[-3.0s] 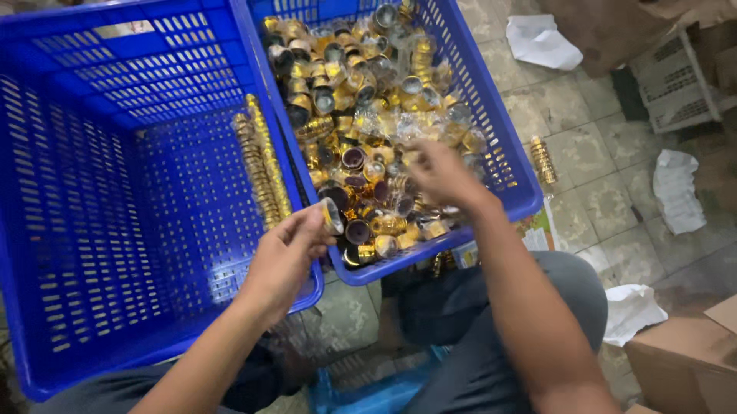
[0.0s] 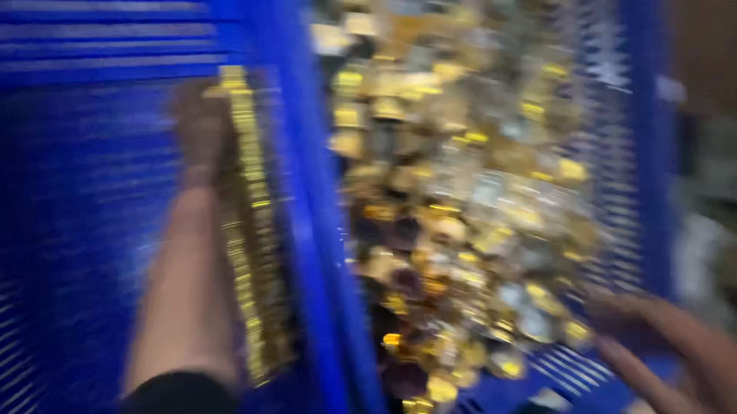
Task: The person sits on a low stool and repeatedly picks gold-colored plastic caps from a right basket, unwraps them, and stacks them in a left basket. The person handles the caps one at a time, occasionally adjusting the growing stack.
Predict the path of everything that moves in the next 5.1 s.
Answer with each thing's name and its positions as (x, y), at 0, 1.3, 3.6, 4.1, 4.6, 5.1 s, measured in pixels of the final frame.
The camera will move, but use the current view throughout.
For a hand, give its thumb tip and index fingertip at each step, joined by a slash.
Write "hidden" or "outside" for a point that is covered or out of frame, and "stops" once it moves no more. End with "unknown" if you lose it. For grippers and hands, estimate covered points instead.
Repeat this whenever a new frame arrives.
gold plastic cap: (212, 92) (280, 92) (382, 164) (249, 123) stops
left hand: (230, 107)/(229, 96) (304, 94)/(289, 76) (392, 153)/(383, 110) (208, 125)/(194, 109) (278, 294)/(269, 300) (243, 247)/(215, 244)

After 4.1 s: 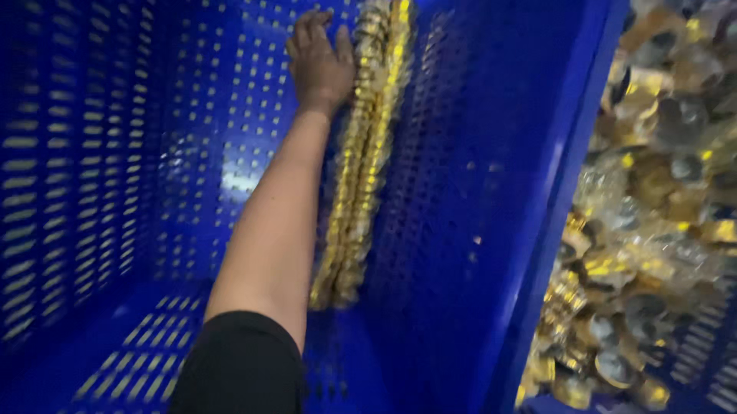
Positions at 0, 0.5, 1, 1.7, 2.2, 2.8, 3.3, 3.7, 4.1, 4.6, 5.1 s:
blue plastic basket: (248, 161) (248, 161) (248, 161) (248, 161) (248, 161) (248, 161) (248, 161) (248, 161) (248, 161) (248, 161) (280, 77)
blue basket full of gold caps: (645, 219) (645, 219) (645, 219) (645, 219) (645, 219) (645, 219) (645, 219) (645, 219) (645, 219) (645, 219) (622, 180)
left hand: (342, 31)/(330, 14) (354, 220)/(344, 225) (345, 161)/(316, 156) (405, 313)/(398, 259) (604, 333)/(608, 289) (572, 275)/(579, 229) (513, 251)/(550, 233) (559, 300)/(526, 206) outside/(571, 360) (22, 15)/outside outside/(31, 45)

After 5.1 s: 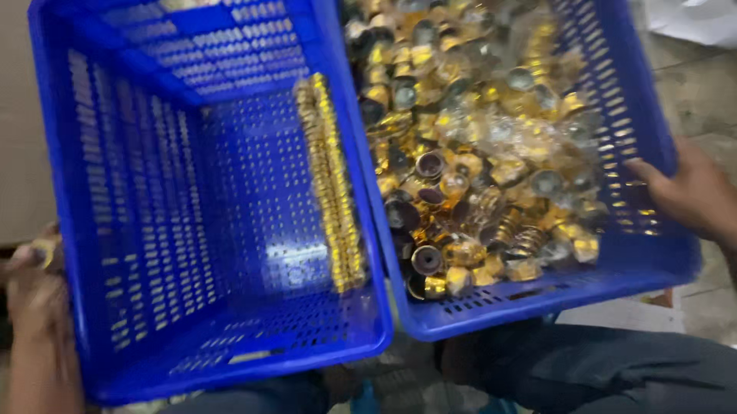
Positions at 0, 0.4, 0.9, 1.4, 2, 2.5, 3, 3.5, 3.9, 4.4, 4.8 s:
blue plastic basket: (219, 184) (238, 186) (200, 199) stops
blue basket full of gold caps: (507, 155) (527, 164) (504, 164) (487, 153) stops
gold plastic cap: (46, 253) (54, 237) outside (302, 234) (321, 281) (329, 286) stops
gold plastic cap: hidden hidden hidden hidden hidden hidden hidden hidden (390, 315) (306, 287) (304, 269)
left hand: (37, 251)/(63, 224) (43, 234)/(85, 222) (4, 205)/outside (311, 235)/(313, 226) (334, 292)/(324, 286) (329, 285)/(333, 268) (295, 281)/(304, 252) (301, 323)/(317, 293) (359, 332)/(385, 287) (342, 287)/(345, 260) (324, 282)/(323, 233)
right hand: (630, 164)/(635, 155) (661, 164)/(655, 179) (619, 183)/(632, 136) (436, 254)/(415, 211) (440, 250)/(424, 207) (485, 215)/(482, 180) (558, 243)/(564, 232) (567, 265)/(574, 238) (393, 345)/(377, 296) (546, 218)/(555, 216) (406, 254)/(390, 181)

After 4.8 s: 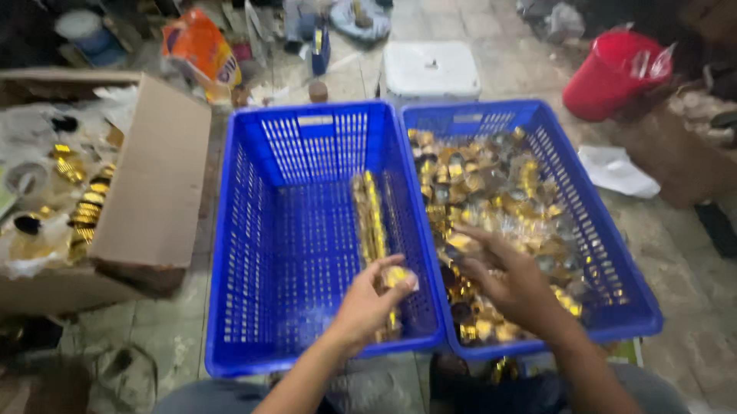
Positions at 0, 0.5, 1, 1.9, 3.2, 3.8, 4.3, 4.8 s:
gold plastic cap: (396, 278) (413, 272) (412, 271) (412, 276) (346, 248) (356, 321) (354, 323) (355, 329)
left hand: (415, 282)/(405, 260) (420, 287)/(418, 251) (421, 287)/(409, 249) (421, 292)/(416, 256) (355, 243)/(345, 244) (360, 312)/(351, 322) (348, 324)/(345, 329) (346, 328)/(351, 331)
right hand: (467, 267)/(459, 227) (431, 294)/(424, 286) (428, 286)/(426, 280) (430, 292)/(431, 293) (467, 250)/(461, 222) (473, 251)/(465, 227) stops

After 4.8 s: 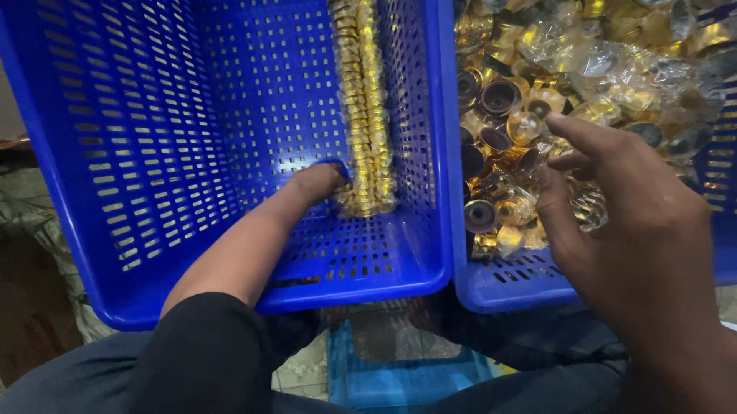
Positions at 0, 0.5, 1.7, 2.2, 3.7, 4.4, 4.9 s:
gold plastic cap: hidden hidden hidden hidden (381, 232) (419, 221) (432, 251)
left hand: (332, 189)/(340, 191) (339, 197)/(335, 192) (335, 189)/(343, 190) (330, 191)/(344, 163) (382, 227)/(393, 211) (397, 212)/(421, 186) (424, 258)/(421, 198)
right hand: (546, 175)/(550, 121) (544, 180)/(544, 122) (522, 189)/(522, 123) outside (494, 218)/(497, 218) (439, 264)/(434, 255) (456, 291)/(437, 293)

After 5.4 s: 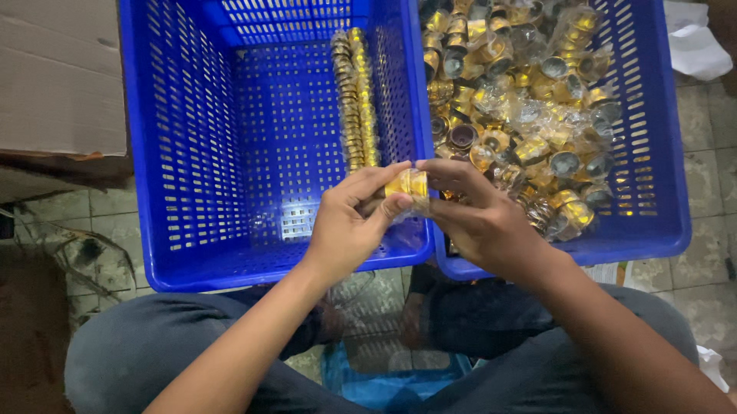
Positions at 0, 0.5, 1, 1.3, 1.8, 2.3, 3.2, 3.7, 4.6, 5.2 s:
gold plastic cap: (408, 187) (401, 200) (417, 210) (414, 213) (409, 209) (389, 232) (335, 201) (337, 211) (342, 205) hidden
left hand: (409, 196)/(403, 162) (409, 204)/(405, 189) (415, 201)/(414, 176) (410, 198)/(418, 189) (403, 192)/(412, 192) (404, 253)/(413, 229) (342, 203)/(329, 202) (329, 231)/(335, 212) (337, 207)/(335, 187) (383, 207)/(389, 193)
right hand: (426, 211)/(421, 213) (421, 226)/(404, 207) (399, 233)/(414, 189) (402, 228)/(404, 189) (397, 231)/(402, 189) (395, 252)/(377, 199) (462, 168)/(462, 130) (485, 168)/(482, 132) (495, 229)/(501, 232) (408, 242)/(398, 224)

